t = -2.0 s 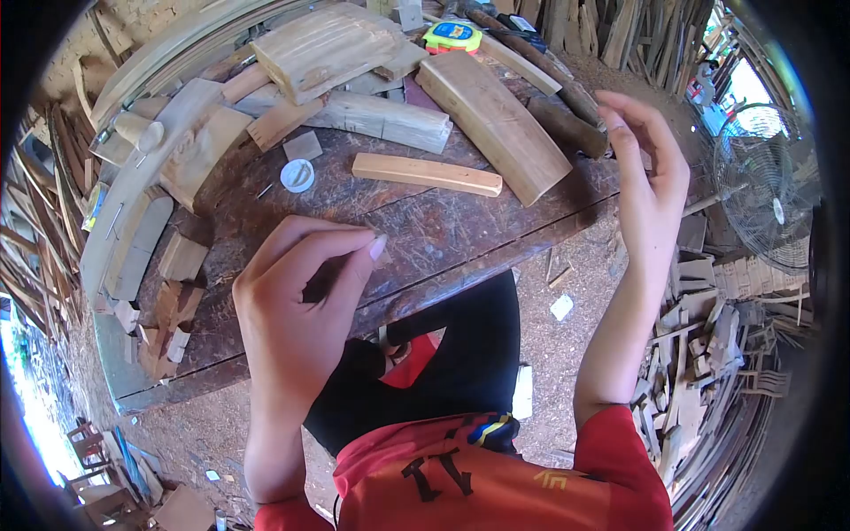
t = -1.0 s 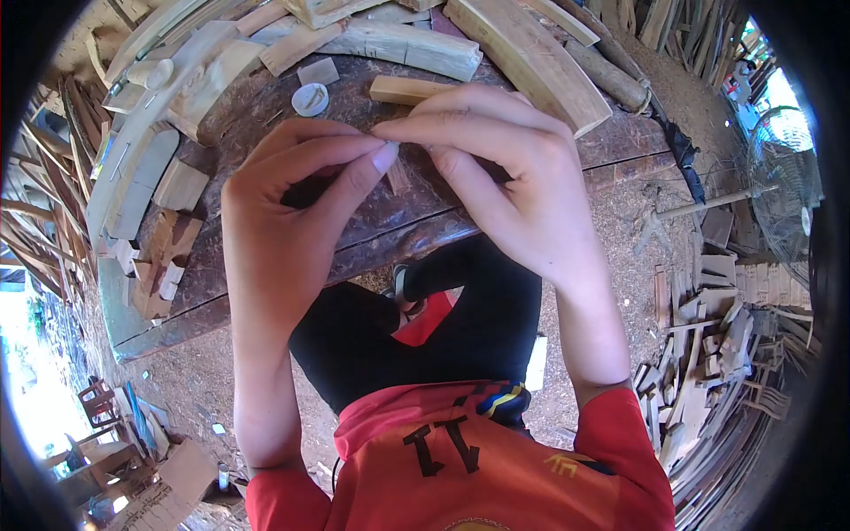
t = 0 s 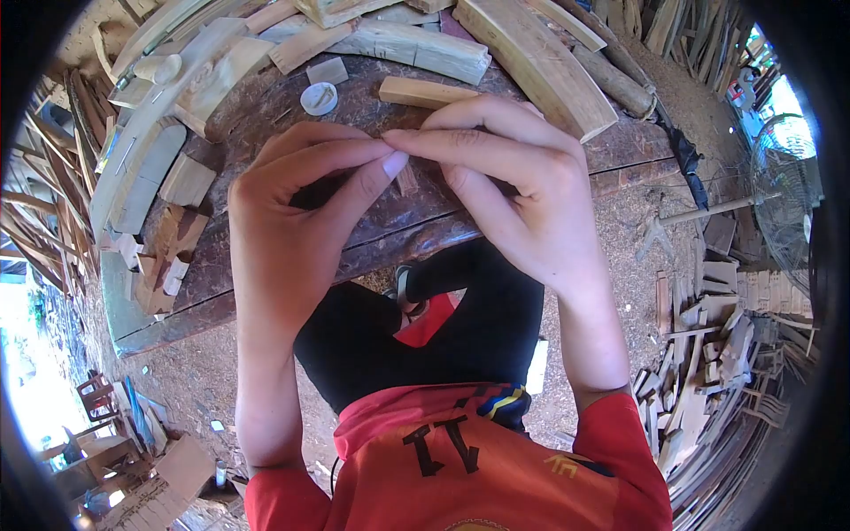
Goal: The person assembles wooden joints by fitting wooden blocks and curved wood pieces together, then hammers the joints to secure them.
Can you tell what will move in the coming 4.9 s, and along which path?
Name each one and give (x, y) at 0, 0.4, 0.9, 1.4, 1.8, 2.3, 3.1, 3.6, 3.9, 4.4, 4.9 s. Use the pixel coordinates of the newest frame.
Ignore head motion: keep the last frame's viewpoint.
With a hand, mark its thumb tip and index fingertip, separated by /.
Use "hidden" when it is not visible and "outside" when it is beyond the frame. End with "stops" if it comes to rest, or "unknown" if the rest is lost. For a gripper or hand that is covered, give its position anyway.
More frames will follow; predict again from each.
right hand: (460, 164)/(407, 138) (456, 173)/(409, 146) (455, 164)/(406, 140) (460, 164)/(406, 137) (450, 176)/(405, 144) (452, 175)/(401, 142) (463, 172)/(407, 143) (467, 173)/(412, 144) (467, 178)/(410, 145) (462, 183)/(417, 133) (694, 51)/(686, 28)

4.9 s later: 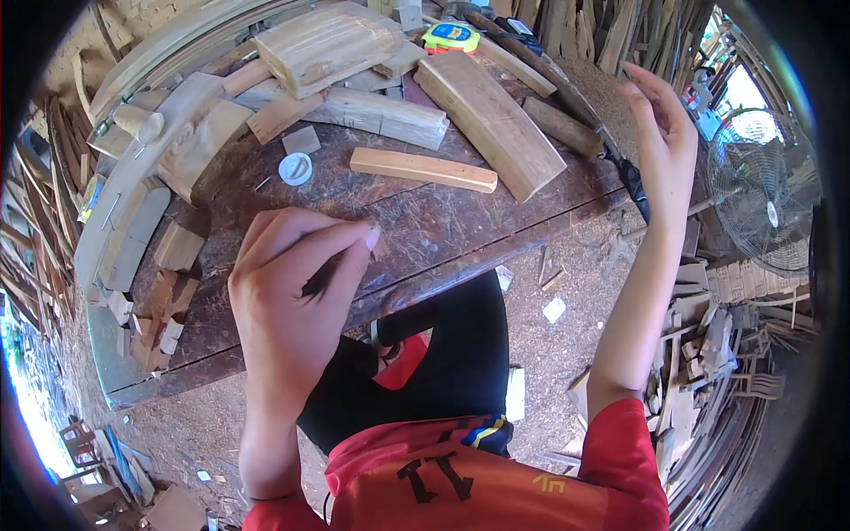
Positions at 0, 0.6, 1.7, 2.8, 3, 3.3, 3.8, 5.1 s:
claw hammer with wooden handle: (131, 119) (131, 119) (121, 80) (517, 164) (485, 200) (476, 202) (483, 204) (501, 195)
small wooden block: (381, 248) (381, 248) (381, 248) (381, 248) hidden hidden hidden (373, 225)
left hand: (359, 244)/(358, 225) (358, 245)/(358, 224) (346, 250)/(346, 234) (353, 245)/(350, 236) (353, 244)/(352, 229) (355, 247)/(354, 229) (354, 246)/(353, 228) (372, 249)/(345, 185)
right hand: (635, 90)/(629, 67) (557, 85)/(552, 63) (124, 68)/(134, 81) (579, 281)/(581, 194) (563, 300)/(556, 219) (557, 300)/(549, 218) (554, 300)/(546, 222) (561, 292)/(561, 215)

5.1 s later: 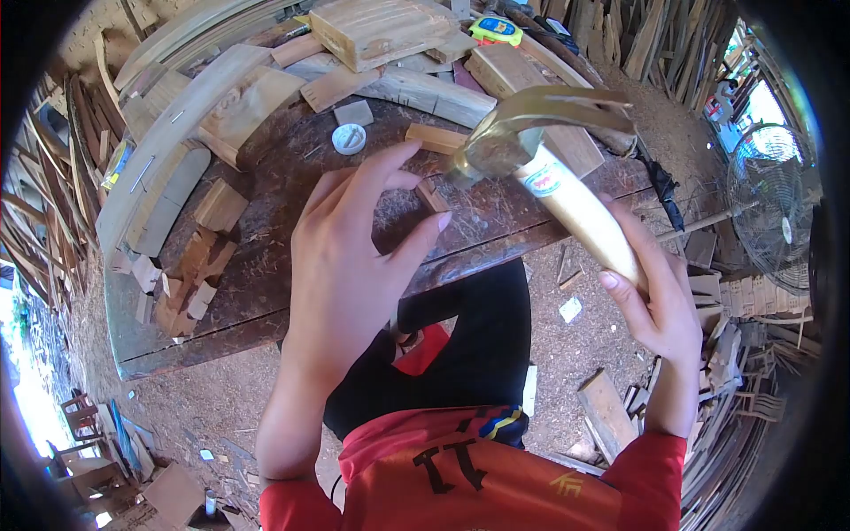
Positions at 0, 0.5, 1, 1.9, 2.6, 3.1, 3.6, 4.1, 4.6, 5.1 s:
claw hammer with wooden handle: (550, 182) (547, 182) (533, 190) (522, 150) (495, 136) (495, 136) (495, 136) (495, 136) (495, 136) (509, 155)
small wooden block: (432, 198) (433, 196) (432, 198) (434, 195) (386, 210) (365, 219) (368, 221) (382, 224) (384, 225) (378, 216)
small metal nail: (432, 177) (432, 177) hidden hidden (392, 203) (380, 214) hidden hidden hidden (383, 211)
left hand: (431, 220)/(412, 155) (431, 216)/(398, 166) (426, 214)/(378, 189) (418, 217)/(408, 161) (369, 237)/(355, 184) (349, 240)/(347, 199) (364, 234)/(350, 215) (365, 242)/(350, 219) (364, 246)/(351, 221) (365, 237)/(352, 218)
right hand: (602, 275)/(606, 203) (599, 276)/(606, 203) (589, 280)/(589, 209) (581, 229)/(583, 166) (457, 229)/(445, 171) (403, 232)/(395, 205) (396, 228)/(397, 206) (392, 229)/(393, 201) (386, 238)/(398, 195) (514, 185)/(522, 141)

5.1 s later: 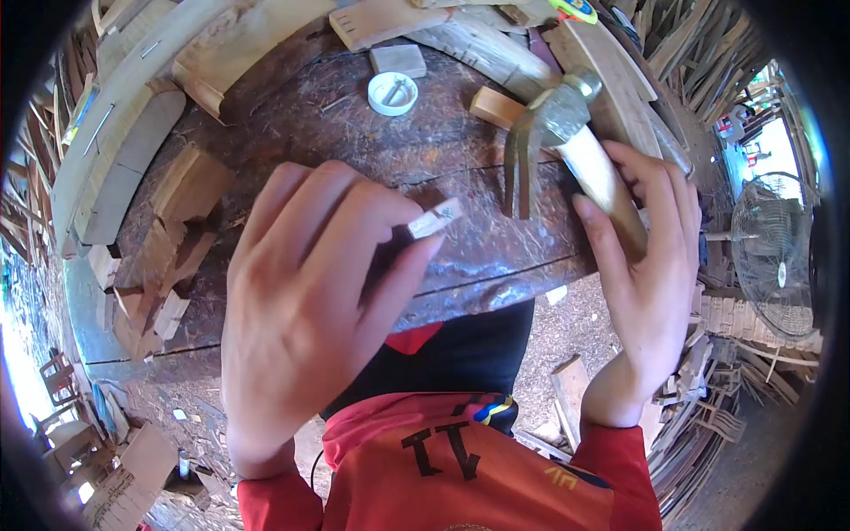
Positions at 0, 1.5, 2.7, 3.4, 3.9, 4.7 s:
claw hammer with wooden handle: (584, 157) (579, 184) (583, 180) (690, 185) (616, 173) (638, 177)
small wooden block: (434, 219) (450, 228) (451, 231) (452, 228) (452, 226) (445, 232)
left hand: (408, 243)/(400, 221) (430, 234)/(415, 228) (445, 228)/(366, 228) (431, 228)/(370, 246) (433, 225)/(372, 255) (431, 234)/(375, 266)
right hand: (597, 202)/(620, 155) (615, 257)/(613, 190) (630, 260)/(644, 174) (715, 266)/(727, 159) (628, 258)/(641, 166) (668, 239)/(673, 162)

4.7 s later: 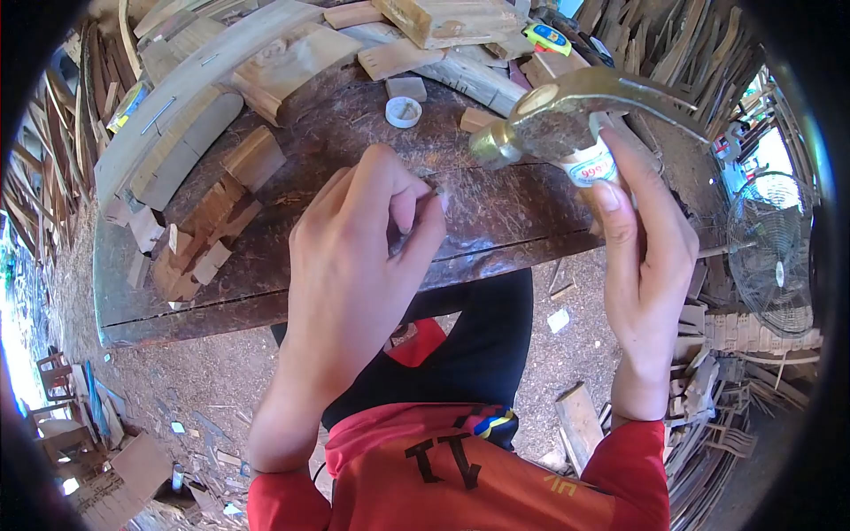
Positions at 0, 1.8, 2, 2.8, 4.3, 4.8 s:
claw hammer with wooden handle: (587, 159) (545, 198) (717, 165) (630, 172) (651, 168) (597, 183)
small wooden block: (440, 196) (422, 209) stops
left hand: (430, 202)/(390, 215) (402, 229)/(395, 214) stops
right hand: (604, 188)/(597, 132) (569, 233)/(571, 172) (671, 200)/(677, 137) (630, 210)/(641, 142) (612, 209)/(625, 142) (606, 206)/(607, 159)

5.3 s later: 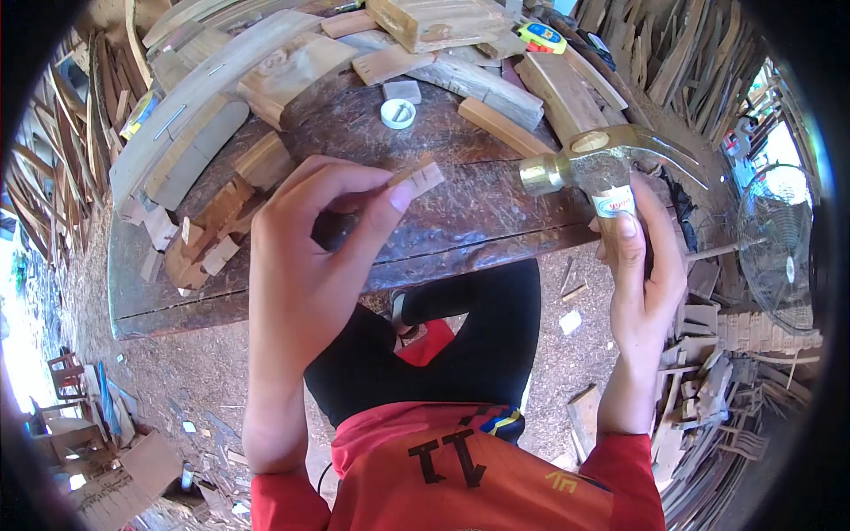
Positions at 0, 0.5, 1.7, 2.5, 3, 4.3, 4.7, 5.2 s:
claw hammer with wooden handle: (612, 198) (693, 257) (731, 200) (669, 178) (548, 179) (565, 161) (721, 182) (705, 193)
small wooden block: (417, 178) (599, 228) (657, 176) (530, 188) (201, 186) (369, 116) (622, 83) (657, 111)
notched wooden block assembly: (223, 212) (223, 212) (223, 212) (223, 212) (223, 212) (382, 190) (615, 130) (632, 149)
small metal nail: (425, 173) (605, 230) hidden hidden hidden hidden hidden hidden
left hand: (401, 198)/(386, 187) (576, 232)/(577, 213) (647, 179)/(641, 168) (505, 206)/(501, 186) (189, 202)/(185, 198) (348, 115)/(353, 115) (610, 81)/(589, 89) (649, 112)/(634, 109)
right hand: (626, 217)/(627, 174) (700, 270)/(699, 246) (732, 214)/(739, 189) (664, 200)/(677, 166) (549, 185)/(539, 128) (500, 201)/(530, 173) (679, 170)/(694, 161) (680, 182)/(687, 173)

